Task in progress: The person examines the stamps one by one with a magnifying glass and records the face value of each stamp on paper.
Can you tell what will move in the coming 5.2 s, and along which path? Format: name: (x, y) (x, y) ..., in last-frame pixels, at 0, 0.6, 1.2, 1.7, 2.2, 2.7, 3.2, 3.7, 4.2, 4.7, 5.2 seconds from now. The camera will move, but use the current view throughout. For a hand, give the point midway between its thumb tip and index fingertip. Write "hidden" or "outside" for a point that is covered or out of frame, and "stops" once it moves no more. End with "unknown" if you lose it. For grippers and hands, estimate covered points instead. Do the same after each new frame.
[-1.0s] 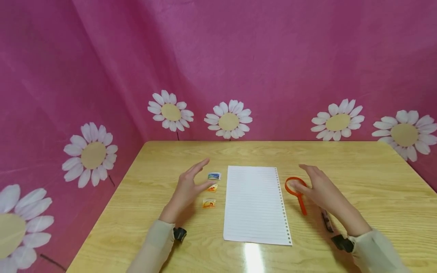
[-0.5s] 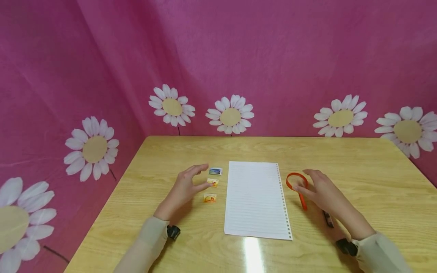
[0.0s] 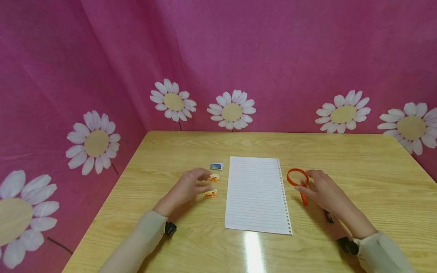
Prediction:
orange magnifying glass: (300, 184) (300, 184) (298, 184) (299, 184) (300, 182) (302, 182) (301, 180) (298, 182) (291, 183) (282, 186) (275, 189)
left hand: (215, 180) (212, 191) stops
right hand: (299, 181) (300, 193) (300, 194) (302, 194) (306, 192) (309, 193) (308, 191) (306, 192) (300, 193) (294, 194) (286, 196)

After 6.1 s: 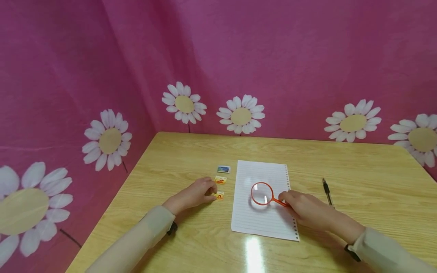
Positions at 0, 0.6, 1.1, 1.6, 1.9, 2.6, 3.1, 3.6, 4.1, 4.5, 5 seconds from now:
orange magnifying glass: (269, 197) (260, 198) (253, 198) (248, 199) (244, 199) (239, 199) stops
right hand: (282, 202) (274, 201) (266, 200) (261, 200) (258, 200) (253, 200) stops

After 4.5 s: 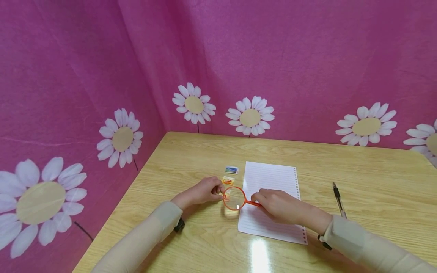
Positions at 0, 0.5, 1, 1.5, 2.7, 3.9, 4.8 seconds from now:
orange magnifying glass: (242, 201) (244, 201) (248, 201) (256, 200) (280, 200) (307, 199) (319, 199)
right hand: (257, 201) (259, 202) (262, 202) (270, 202) (294, 203) (322, 206) (333, 209)

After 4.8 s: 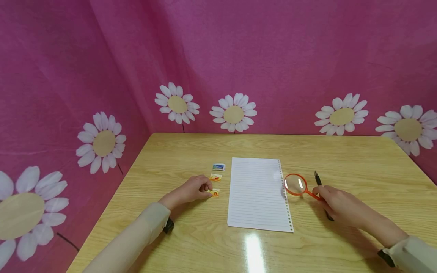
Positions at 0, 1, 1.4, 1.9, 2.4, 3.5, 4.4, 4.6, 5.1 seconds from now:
left hand: (214, 191) (214, 191) (214, 191) (214, 190) (214, 190) (228, 198) (235, 214) (235, 216) (236, 218)
right hand: (314, 196) (313, 191) (312, 193) (308, 200) (306, 202) (314, 184) (317, 179) stops

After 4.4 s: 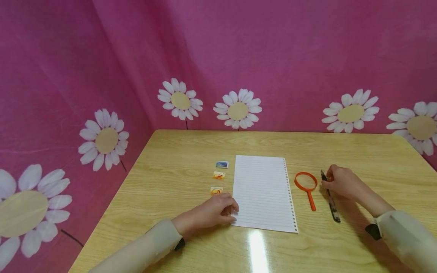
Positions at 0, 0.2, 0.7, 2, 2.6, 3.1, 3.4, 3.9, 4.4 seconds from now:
black and clear pen: (330, 196) (330, 196) (332, 196) (341, 200) (337, 200) (362, 168) (363, 174) (358, 189) (337, 189)
right hand: (323, 179) (324, 180) (323, 178) (335, 182) (339, 185) (334, 177) (332, 180) (323, 186) (307, 188)

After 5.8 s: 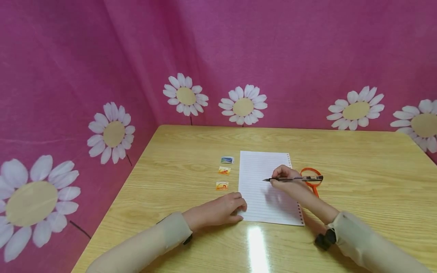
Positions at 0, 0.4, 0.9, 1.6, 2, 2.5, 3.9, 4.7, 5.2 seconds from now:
black and clear pen: (294, 179) (279, 175) (272, 174) (270, 173) (271, 173) (272, 172) stops
right hand: (272, 178) (261, 176) (257, 175) (256, 173) (256, 175) (257, 174) stops

